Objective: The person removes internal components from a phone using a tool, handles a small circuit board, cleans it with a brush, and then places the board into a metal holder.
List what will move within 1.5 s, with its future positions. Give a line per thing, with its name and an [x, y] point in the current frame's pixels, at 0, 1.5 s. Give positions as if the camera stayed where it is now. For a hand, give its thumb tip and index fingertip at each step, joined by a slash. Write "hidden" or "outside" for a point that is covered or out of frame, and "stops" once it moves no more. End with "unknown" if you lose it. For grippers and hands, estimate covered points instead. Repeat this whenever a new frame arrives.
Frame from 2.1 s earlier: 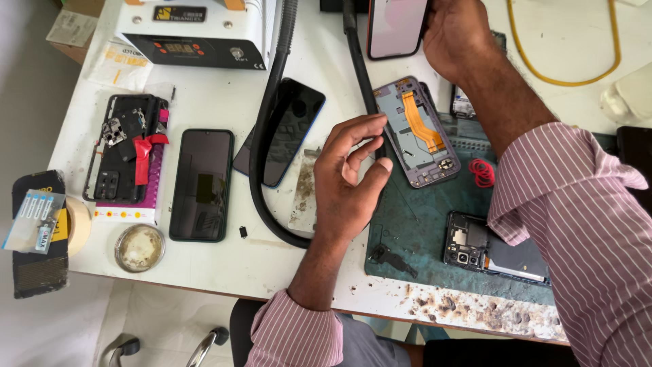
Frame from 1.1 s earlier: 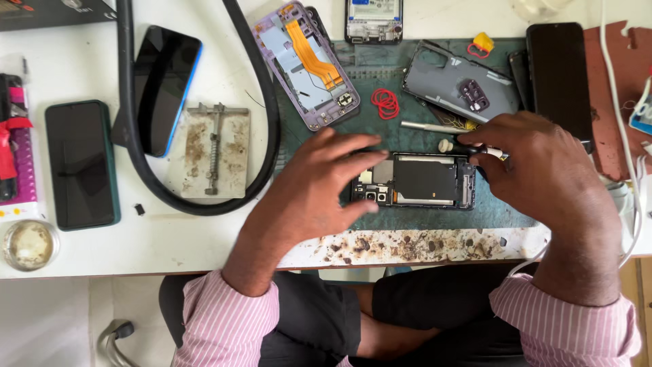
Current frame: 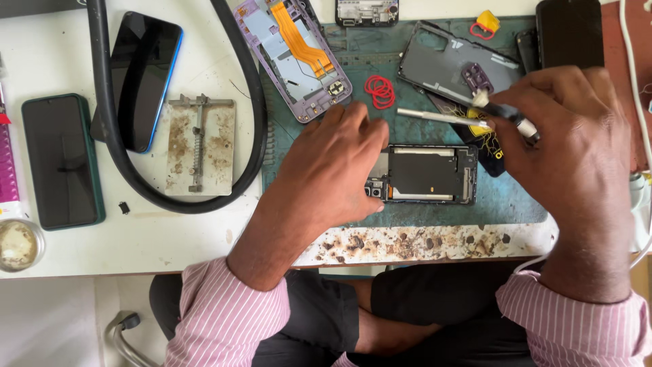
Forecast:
silver precision knife: [448, 118] [485, 133]
black and cream screwdriver: [507, 115] [536, 109]
right hand: [495, 121]/[499, 105] [432, 148]/[447, 133]

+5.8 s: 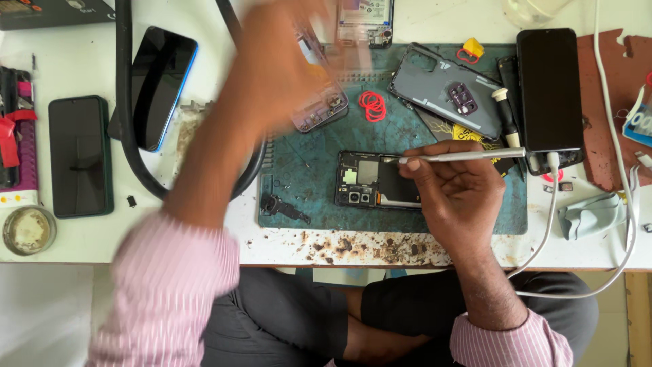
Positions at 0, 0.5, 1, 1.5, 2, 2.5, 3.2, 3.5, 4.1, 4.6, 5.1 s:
opened black phone with exposed internals: [392, 180] [397, 181] [398, 182] [402, 184] [403, 184] [406, 185] [409, 184] [409, 185] [408, 185] [403, 186] [400, 185]
silver precision knife: [461, 156] [452, 159] [453, 159] [455, 144] [500, 128] [480, 181] [473, 185] [470, 182] [466, 192] [431, 159] [410, 133]
left hand: [360, 68]/[354, 15] [363, 208]/[365, 157] [362, 203]/[370, 153] [363, 209]/[369, 158] [365, 214]/[374, 151] [366, 212]/[372, 152] [366, 210]/[374, 154] [368, 211]/[374, 154] [366, 213]/[375, 153] [367, 212]/[375, 151] [365, 167]/[366, 143]
right hand: [416, 163]/[428, 152] [412, 161]/[431, 152] [416, 162]/[432, 153] [421, 154]/[436, 143] [465, 159]/[472, 160] [453, 207]/[453, 171] [453, 199]/[459, 178] [454, 197]/[461, 182] [452, 202]/[463, 184] [408, 173]/[410, 153] [390, 163]/[385, 149]

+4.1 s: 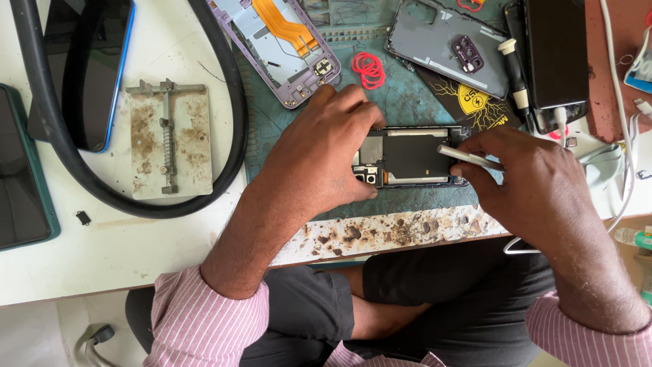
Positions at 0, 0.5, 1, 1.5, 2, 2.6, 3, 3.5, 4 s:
opened black phone with exposed internals: [410, 157] [408, 159] [404, 158] [404, 157] [407, 156] [411, 152] [384, 159] stops
silver precision knife: [473, 159] [441, 126] [412, 98] [437, 98] [509, 149] [497, 147] [526, 133] [530, 122] [546, 126]
motherboard cover with black foil sheet: [401, 155] [401, 155] [401, 155] [393, 151] [399, 152] [417, 166] [384, 106] [445, 132] [455, 128]
left hand: [367, 193]/[374, 125] [369, 193]/[375, 122] [365, 143]/[365, 114] [362, 130]/[356, 117] [370, 127]/[367, 104] [402, 155]/[403, 138] [345, 84]/[333, 54] [379, 166]/[391, 167] [394, 191]/[388, 71]
right hand: [458, 171]/[467, 151] [415, 145]/[415, 121] [390, 135]/[383, 119] [409, 122]/[404, 109] [470, 172]/[473, 149] [463, 180]/[465, 144] [480, 152]/[479, 131] [445, 148]/[456, 135] [454, 145]/[464, 138]

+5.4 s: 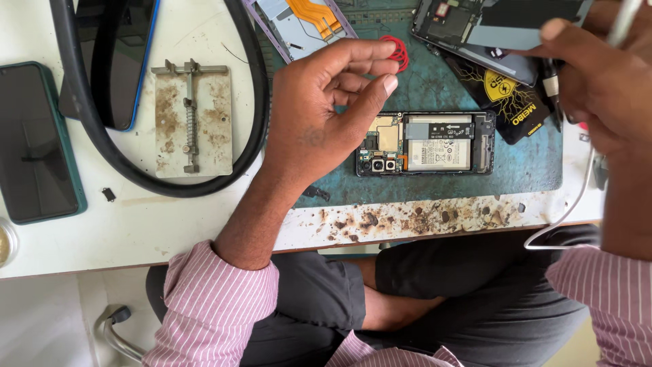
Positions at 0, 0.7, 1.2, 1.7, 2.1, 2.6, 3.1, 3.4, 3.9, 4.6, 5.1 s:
opened black phone with exposed internals: [425, 144] [425, 144] [425, 144] [425, 144] [425, 144] [425, 144] [425, 144] [402, 158] [404, 156] [409, 153] [419, 150]
silver precision knife: [622, 22] [419, 143] [403, 140] [391, 148] [399, 148] [594, 100] [624, 89] [616, 73] [615, 81] [608, 71] [531, 61]
motherboard cover with black foil sheet: [494, 22] [486, 37] stops
left hand: [389, 81]/[391, 48] [386, 94]/[383, 76] [378, 80]/[377, 65] [372, 79]/[371, 64] [371, 80]/[368, 66] [439, 198]/[436, 116] [445, 202]/[438, 126] [474, 192]/[456, 128] [468, 193]/[456, 129] [470, 185]/[465, 111] [472, 187]/[475, 113]
right hand: [559, 33]/[551, 34] [416, 164]/[416, 149] [424, 158]/[417, 151] [432, 161]/[419, 158] [432, 164]/[430, 154] [647, 82]/[572, 120] [521, 109]/[532, 99] [514, 111]/[531, 96] [509, 118]/[520, 100] [503, 119]/[517, 97] [492, 96]/[482, 78]

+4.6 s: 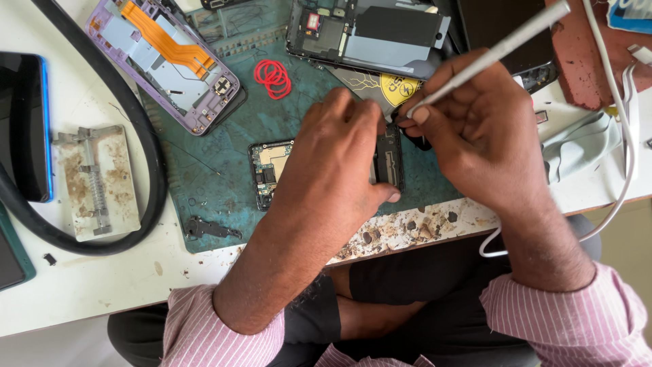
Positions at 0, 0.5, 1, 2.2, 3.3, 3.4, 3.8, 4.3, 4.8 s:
silver precision knife: [483, 63] [412, 57] [408, 59] [410, 91] [409, 67] stops
small black speaker module: [388, 159] [388, 159] [388, 159] [396, 155] [394, 135] [394, 127] [369, 122] [331, 134] [330, 142]
left hand: [396, 194]/[371, 115] [399, 195]/[378, 118] [400, 198]/[381, 113] [365, 169]/[385, 158] [319, 205]/[307, 163] [316, 204]/[302, 178] [316, 193]/[302, 157] [288, 152]/[283, 141] [283, 144]/[302, 150]
right hand: [421, 113]/[430, 87] [410, 86]/[399, 64] [411, 86]/[399, 84] [407, 153]/[398, 115] [402, 119]/[383, 97] [404, 104]/[389, 85] [397, 98]/[395, 81] [367, 131]/[364, 110] [369, 122]/[364, 120]

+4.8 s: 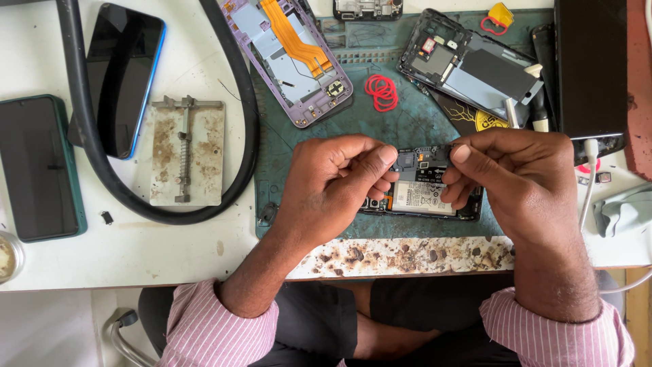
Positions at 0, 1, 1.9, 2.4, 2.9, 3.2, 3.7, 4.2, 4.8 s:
opened black phone with exposed internals: [420, 193] [420, 193] [433, 147] [390, 128] [384, 116] [383, 116] [397, 127] [396, 131] [381, 141]
small black speaker module: [422, 160] [489, 68] stops
left hand: [391, 153]/[396, 163] [357, 150]/[382, 131] [356, 173]/[321, 120] [381, 151]/[385, 124] [379, 150]/[381, 130] [374, 152]/[380, 126] [385, 158]/[388, 138] [369, 139]/[380, 132] [361, 138]/[368, 138]
right hand: [461, 150]/[452, 147] [494, 116]/[517, 83] [433, 189]/[467, 106] [452, 176]/[446, 125] [432, 176]/[434, 130] [429, 174]/[434, 124] [428, 167]/[443, 123] [429, 174]/[444, 141] [417, 190]/[433, 156]

